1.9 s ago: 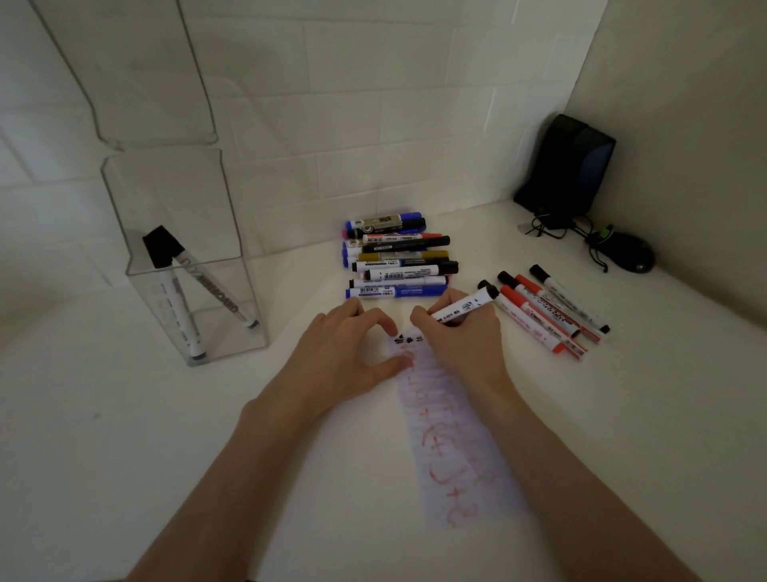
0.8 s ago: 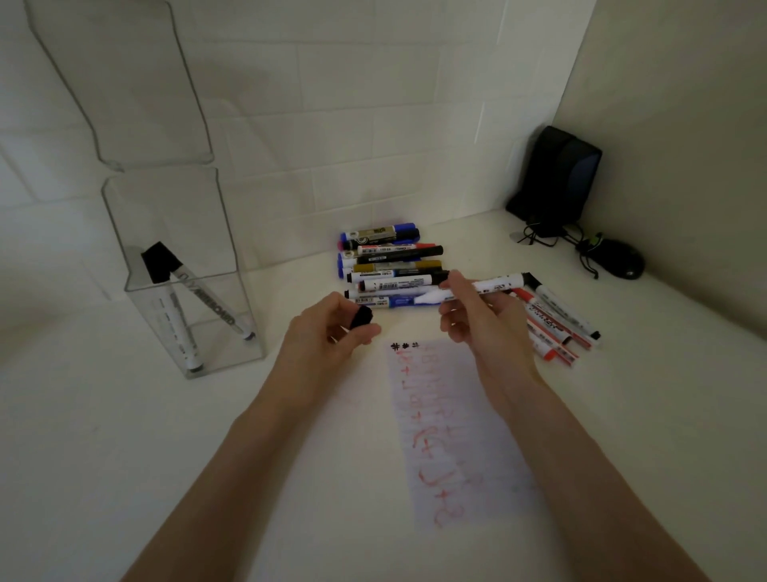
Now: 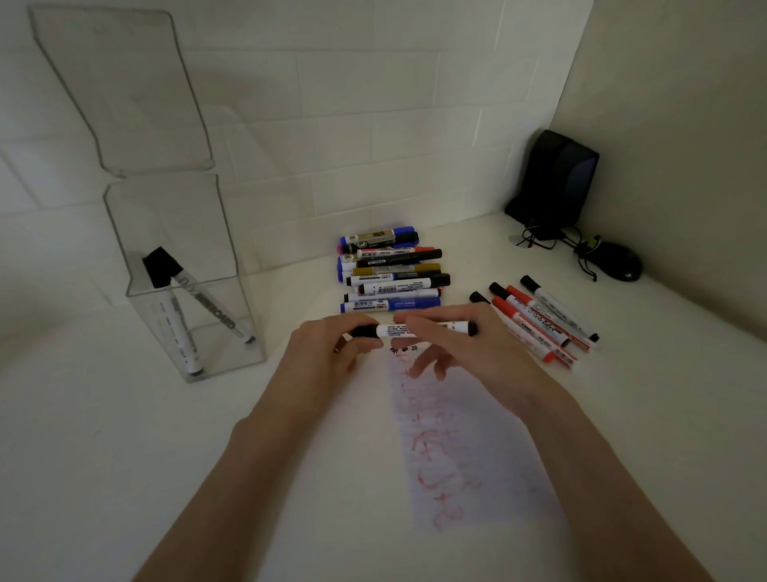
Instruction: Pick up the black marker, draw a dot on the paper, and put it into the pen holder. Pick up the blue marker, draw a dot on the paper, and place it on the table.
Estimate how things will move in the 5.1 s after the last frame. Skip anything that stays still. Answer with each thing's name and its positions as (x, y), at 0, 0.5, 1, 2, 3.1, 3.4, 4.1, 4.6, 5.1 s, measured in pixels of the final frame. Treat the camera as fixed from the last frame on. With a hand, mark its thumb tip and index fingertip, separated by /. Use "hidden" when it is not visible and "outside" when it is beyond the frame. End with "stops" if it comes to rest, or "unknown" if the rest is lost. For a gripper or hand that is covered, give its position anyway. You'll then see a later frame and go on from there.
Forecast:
white marker with black cap: (415, 330) (416, 328) (339, 265) hidden (216, 309) stops
blue and white marker: (391, 305) (391, 305) (391, 305) (391, 305) (448, 300) (464, 291) (483, 314) stops
left hand: (372, 339)/(381, 333) (380, 330)/(385, 321) (332, 250)/(333, 218) (173, 235)/(181, 216) (405, 332)/(401, 343) (399, 328)/(389, 363) (409, 366)/(396, 338) stops
right hand: (409, 319)/(399, 315) (418, 320)/(409, 319) (440, 282)/(419, 294) (435, 310)/(430, 296) (419, 300)/(418, 325) (446, 286)/(436, 309) (440, 311)/(453, 323) (436, 320)/(453, 329) (438, 321)/(457, 330)

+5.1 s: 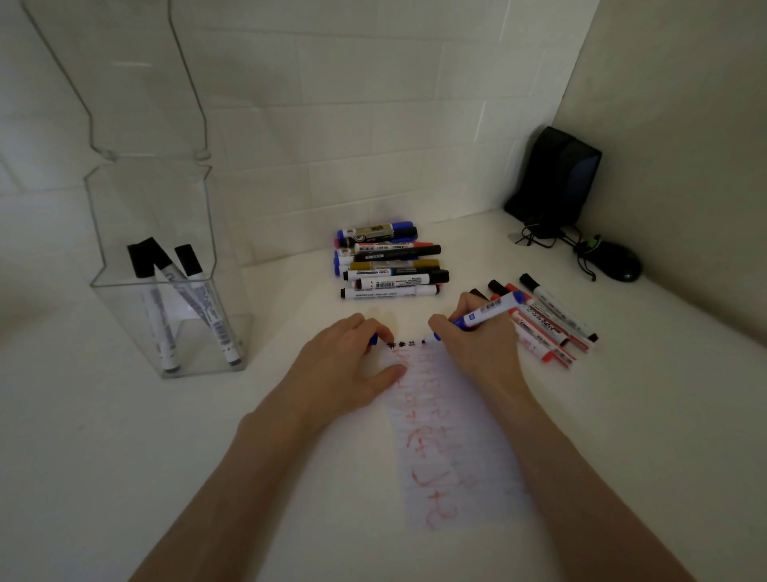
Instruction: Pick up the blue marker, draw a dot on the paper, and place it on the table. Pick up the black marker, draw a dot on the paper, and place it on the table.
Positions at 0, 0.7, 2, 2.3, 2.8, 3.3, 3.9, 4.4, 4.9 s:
blue and white marker: (479, 316) (481, 315) (437, 303) (433, 312) (426, 309) (501, 312) (505, 315) (519, 326) (519, 326)
white marker with black cap and bold lettering: (400, 282) (400, 282) (400, 282) (400, 282) (400, 282) (400, 282) (403, 279) (421, 277) (466, 286)
left hand: (406, 363)/(394, 333) (406, 362)/(394, 334) (382, 321)/(385, 313) (377, 319)/(389, 313) (377, 314)/(383, 302) (417, 387)/(403, 359) (367, 287)/(363, 272) (393, 272)/(393, 266) (394, 330)/(396, 341)
right hand: (436, 318)/(455, 328) (438, 317)/(456, 327) (419, 299)/(415, 300) (455, 301)/(438, 334) (443, 293)/(435, 309) (499, 325)/(509, 314) (481, 310)/(488, 293) (434, 304)/(443, 269) (463, 272)/(445, 294)

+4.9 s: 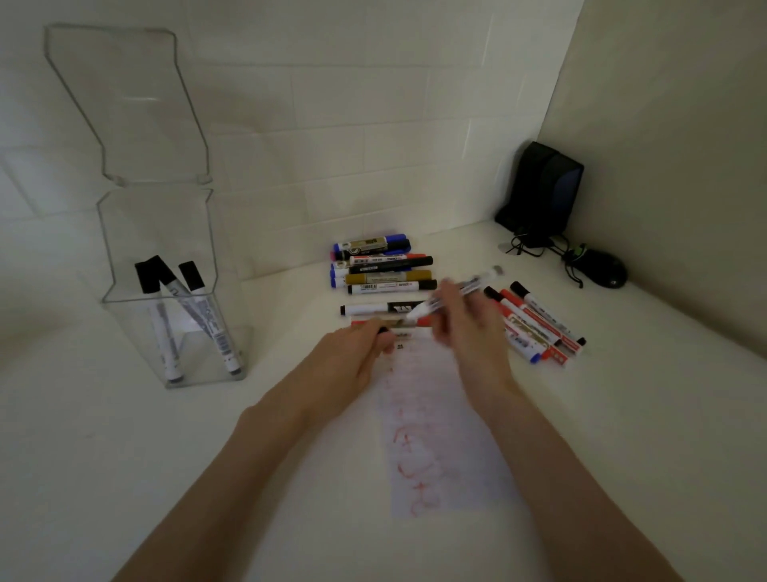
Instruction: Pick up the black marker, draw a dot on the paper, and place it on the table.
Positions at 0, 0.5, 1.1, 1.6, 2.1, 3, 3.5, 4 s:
white marker with black cap and bold lettering: (453, 295) (479, 297) (442, 307) (449, 317) (444, 322) (444, 323) (457, 316) (439, 317)
lined paper with red writing: (440, 425) (440, 425) (433, 443) stops
left hand: (386, 338)/(389, 349) (379, 353)/(384, 326) (407, 387)/(390, 329) (405, 393)/(389, 347) (404, 394)/(390, 347) (402, 394)/(391, 352) (400, 395)/(391, 351) (371, 341)/(365, 328)
right hand: (450, 281)/(434, 303) (466, 292)/(457, 296) (418, 301)/(415, 306) (411, 321)/(423, 327) (408, 329)/(431, 339) (410, 327)/(431, 338) (429, 301)/(433, 324) (400, 304)/(414, 316)

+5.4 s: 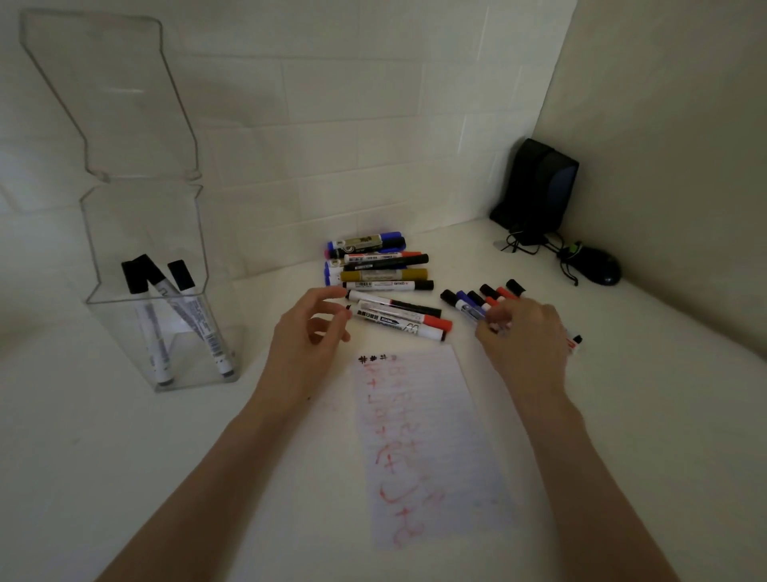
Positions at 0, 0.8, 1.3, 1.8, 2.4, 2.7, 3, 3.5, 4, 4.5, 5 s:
black marker with white cap: (397, 323) (372, 307) (437, 305) (429, 304) (449, 316) (438, 324) (433, 326) (434, 326) (433, 325) (431, 327) (459, 310)
lined paper with red writing: (427, 443) (427, 443) (423, 451) (419, 458) stops
left hand: (340, 310)/(347, 290) (337, 303)/(341, 285) (383, 341)/(386, 319) (381, 328)/(375, 362) (372, 392)/(357, 365) (378, 392)/(370, 358) (377, 390)/(371, 364) (375, 389)/(370, 365) (374, 387)/(369, 364) (376, 388)/(370, 363) (350, 334)/(360, 309)
right hand: (486, 321)/(490, 313) (408, 319)/(403, 311) (408, 313)/(407, 310) (401, 303)/(391, 322) (403, 318)/(413, 324) (396, 334)/(413, 343) (392, 338)/(411, 346) (394, 337)/(416, 345) (394, 338)/(414, 347) (390, 341)/(410, 348) (415, 300)/(424, 291)

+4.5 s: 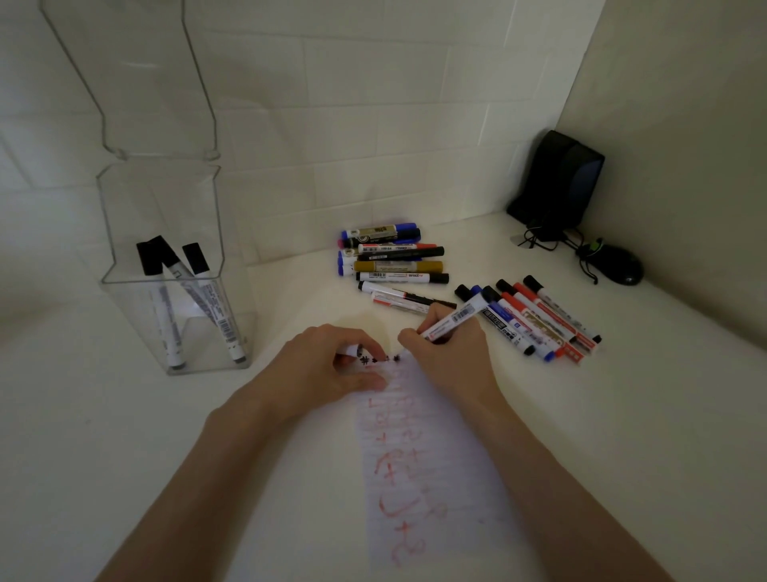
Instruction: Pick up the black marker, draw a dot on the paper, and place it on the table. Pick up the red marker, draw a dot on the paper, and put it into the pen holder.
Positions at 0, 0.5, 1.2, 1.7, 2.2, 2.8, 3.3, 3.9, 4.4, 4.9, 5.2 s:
black marker with white cap: (451, 320) (484, 304) (434, 309) (451, 289) (499, 315) (501, 316) (509, 331) stops
red and white marker: (412, 307) (412, 307) (412, 307) (412, 307) (412, 307) (412, 307) (416, 311) (435, 303) (447, 304) (428, 309) (437, 301)
left hand: (389, 381)/(384, 356) (365, 325)/(375, 300) (370, 324)/(376, 321) (394, 316)/(396, 305) (358, 305)/(370, 295) (353, 313)/(372, 301) (355, 316)/(376, 304) (400, 342)/(401, 320) (394, 318)/(396, 348) (399, 327)/(408, 331) (377, 330)/(380, 343)
right hand: (405, 334)/(426, 342) (433, 292)/(442, 284) (403, 310)/(398, 304) (436, 287)/(417, 293) (492, 314)/(503, 312) (497, 321)/(500, 305) (425, 325)/(443, 316) (405, 309)/(402, 314) (413, 294)/(408, 314) (412, 298)/(408, 315) (447, 279)/(434, 302)

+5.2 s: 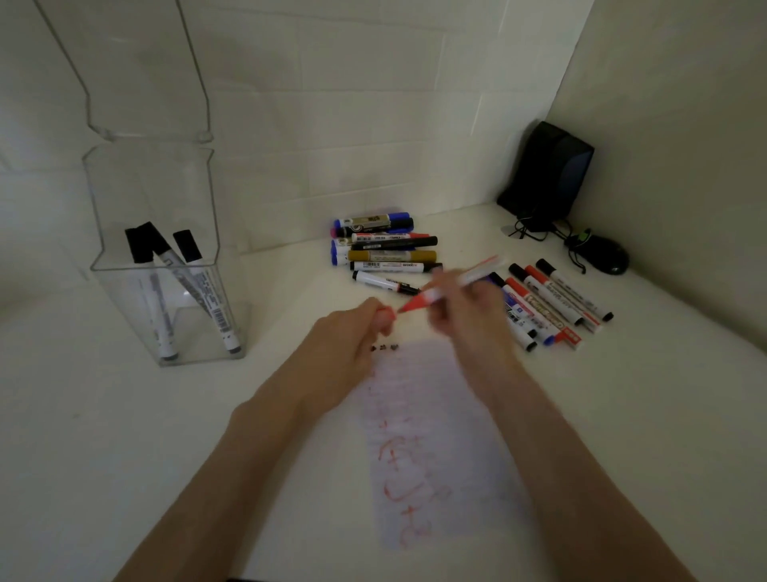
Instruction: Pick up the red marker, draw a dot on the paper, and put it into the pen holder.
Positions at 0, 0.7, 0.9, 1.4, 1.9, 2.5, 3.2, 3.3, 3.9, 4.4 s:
red and white marker: (449, 284) (454, 313) (455, 313) (450, 316) (453, 315) (470, 297) (432, 310) (432, 308) (94, 149) (149, 267)
left hand: (374, 319)/(378, 331) (397, 364)/(384, 340) (397, 366)/(385, 340) (395, 365)/(390, 340) (395, 367)/(390, 342) (375, 321)/(378, 315) (373, 314)/(386, 310) (375, 314)/(387, 309) (29, 104)/(35, 67) (142, 221)/(130, 209)
right hand: (444, 267)/(432, 290) (412, 321)/(432, 329) (416, 318)/(435, 328) (413, 325)/(432, 332) (415, 321)/(435, 330) (419, 280)/(436, 295) (455, 290)/(424, 324) (455, 288)/(426, 322) (435, 272)/(402, 298) (431, 286)/(412, 296)

